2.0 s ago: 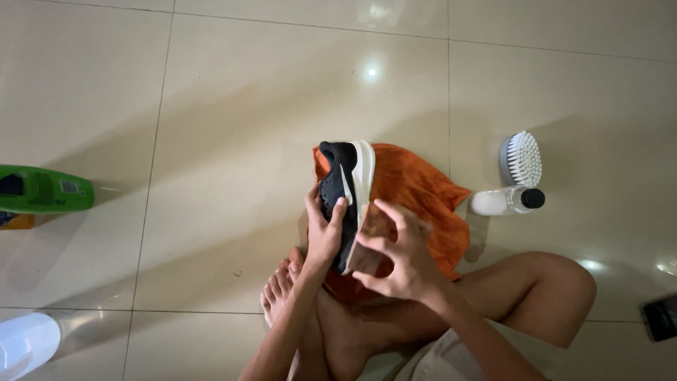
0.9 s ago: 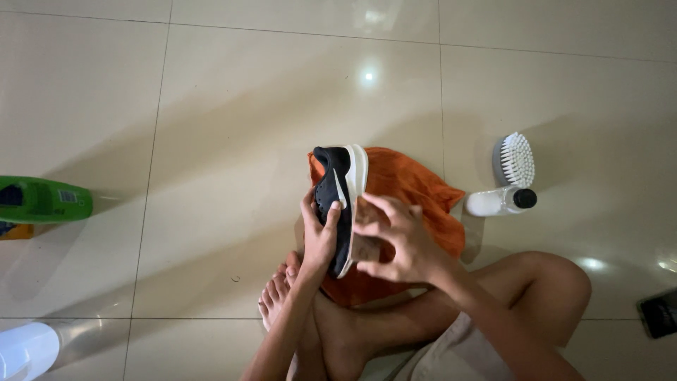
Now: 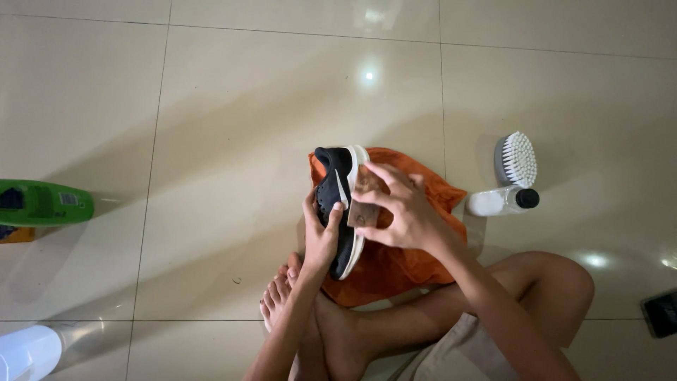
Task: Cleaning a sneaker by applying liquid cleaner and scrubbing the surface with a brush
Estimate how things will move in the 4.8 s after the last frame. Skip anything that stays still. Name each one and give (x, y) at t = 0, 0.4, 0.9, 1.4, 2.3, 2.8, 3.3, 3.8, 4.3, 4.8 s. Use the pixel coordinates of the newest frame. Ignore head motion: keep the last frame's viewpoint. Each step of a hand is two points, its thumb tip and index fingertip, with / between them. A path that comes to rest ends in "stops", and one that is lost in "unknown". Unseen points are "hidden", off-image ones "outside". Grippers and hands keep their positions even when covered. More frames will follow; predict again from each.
wooden shoe brush: (366, 197) (365, 192) (363, 238) (363, 247) (361, 176) (365, 198) (362, 251) (361, 235) (368, 235) (368, 239)
right hand: (357, 233)/(353, 198) (355, 227)/(354, 191) (352, 276)/(350, 238) (355, 288)/(350, 248) (349, 212)/(349, 177) (351, 232)/(349, 195) (354, 293)/(349, 254) (352, 270)/(350, 233) (355, 267)/(360, 234) (354, 270)/(356, 236)

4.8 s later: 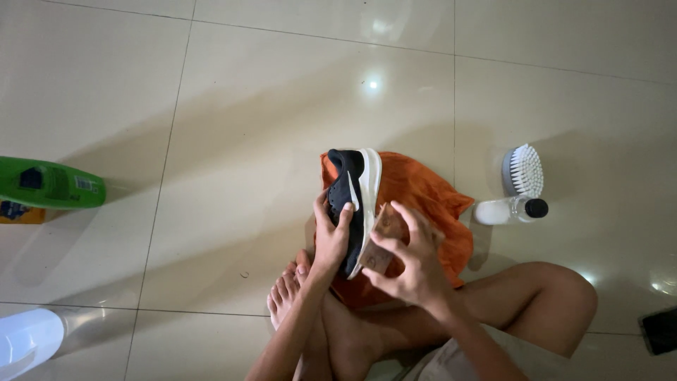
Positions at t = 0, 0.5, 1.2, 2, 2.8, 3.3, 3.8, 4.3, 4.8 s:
wooden shoe brush: (381, 239) (379, 240) (371, 262) (384, 237) (376, 250) (374, 251) (373, 251) (372, 254) (362, 269)
left hand: (347, 205)/(327, 188) (347, 204)/(326, 188) (348, 206)/(328, 191) (361, 208)/(327, 189) (352, 207)/(319, 187) stops
right hand: (365, 269)/(370, 235) (365, 272)/(370, 237) (351, 294)/(359, 260) (367, 270)/(382, 229) (356, 283)/(368, 248) (355, 284)/(365, 249) (355, 286)/(363, 251) (353, 290)/(362, 252) (346, 303)/(350, 268)

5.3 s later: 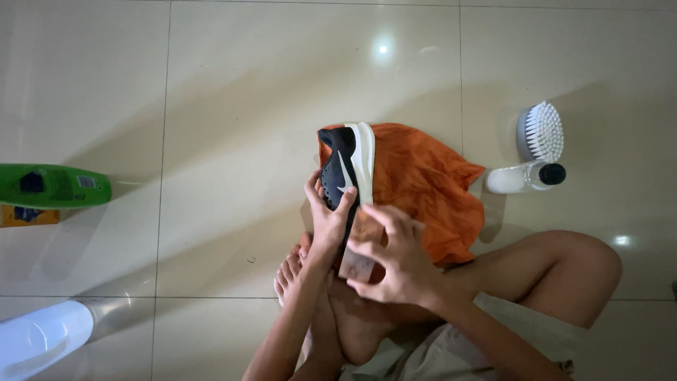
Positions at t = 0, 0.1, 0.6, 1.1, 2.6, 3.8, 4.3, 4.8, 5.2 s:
wooden shoe brush: (362, 244) (363, 243) (364, 241) (364, 245) (361, 248) (370, 241) (371, 244) (375, 233) (386, 215)
right hand: (348, 280)/(349, 245) (350, 280)/(349, 243) (352, 277)/(353, 243) (352, 284)/(352, 248) (348, 281)/(352, 248) (357, 275)/(359, 240) (358, 280)/(358, 244) (361, 269)/(362, 233) (371, 251)/(375, 215)

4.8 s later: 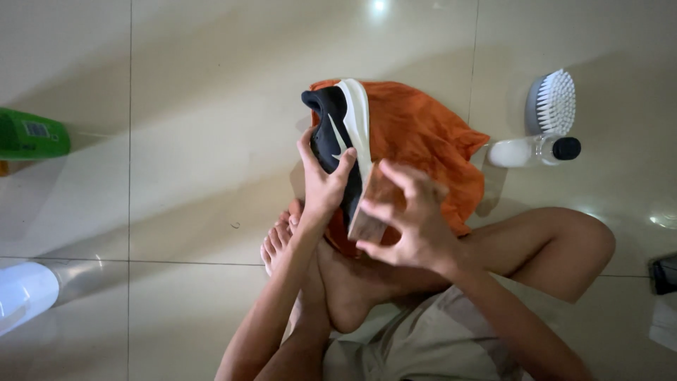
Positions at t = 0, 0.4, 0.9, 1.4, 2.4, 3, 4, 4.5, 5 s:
wooden shoe brush: (374, 203) (388, 184) (385, 202) (384, 206) (381, 235) (382, 241) (378, 239) (378, 232) (377, 230)
right hand: (357, 240)/(361, 203) (369, 222)/(377, 184) (368, 237)/(375, 204) (370, 242)/(372, 212) (371, 267)/(366, 245) (368, 268)/(368, 250) (366, 272)/(363, 252) (370, 263)/(362, 245) (369, 261)/(362, 239)

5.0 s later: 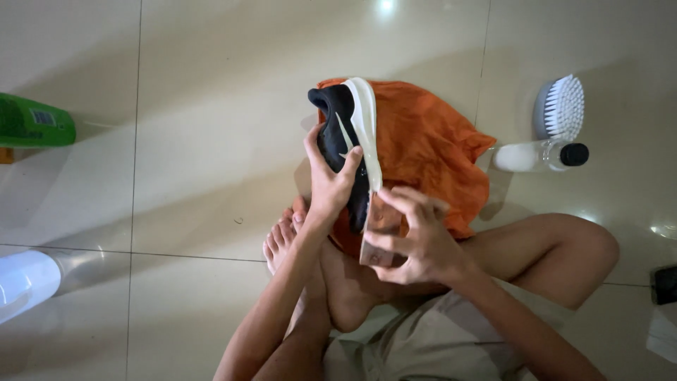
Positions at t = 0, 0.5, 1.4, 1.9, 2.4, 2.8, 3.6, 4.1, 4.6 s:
black sneaker with white sole: (349, 151) (347, 151) (346, 153) (347, 152) (350, 156) (357, 175) stops
wooden shoe brush: (381, 230) (386, 211) (384, 178) (382, 160) (380, 155) (382, 181) (387, 134) (392, 130) (394, 132)
left hand: (356, 147)/(320, 123) (354, 147)/(318, 124) (353, 146)/(319, 123) (353, 144)/(319, 120) (355, 146)/(326, 122) (361, 164)/(336, 137) (360, 154)/(336, 127) stops
right hand: (372, 260)/(365, 238) (376, 251)/(374, 219) (376, 219)/(373, 180) (373, 201)/(370, 162) (371, 196)/(367, 157) (372, 224)/(368, 187) (373, 172)/(371, 138) (376, 169)/(381, 137) (377, 172)/(379, 138)

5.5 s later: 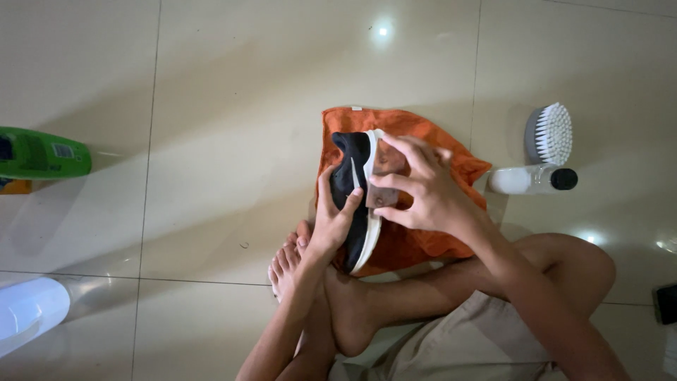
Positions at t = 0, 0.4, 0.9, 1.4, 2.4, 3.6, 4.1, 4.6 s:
wooden shoe brush: (385, 175) (387, 146) (385, 162) (380, 227) (372, 244) (361, 274) (366, 263) (370, 259)
left hand: (357, 182)/(334, 156) (357, 182)/(333, 157) (356, 181)/(332, 157) (354, 183)/(332, 160) (355, 190)/(336, 170) (355, 181)/(330, 161) stops
right hand: (376, 209)/(374, 181) (374, 180)/(375, 151) (375, 200)/(375, 168) (369, 267)/(366, 233) (356, 281)/(360, 246) (348, 307)/(342, 283) (352, 299)/(349, 270) (354, 292)/(353, 264)

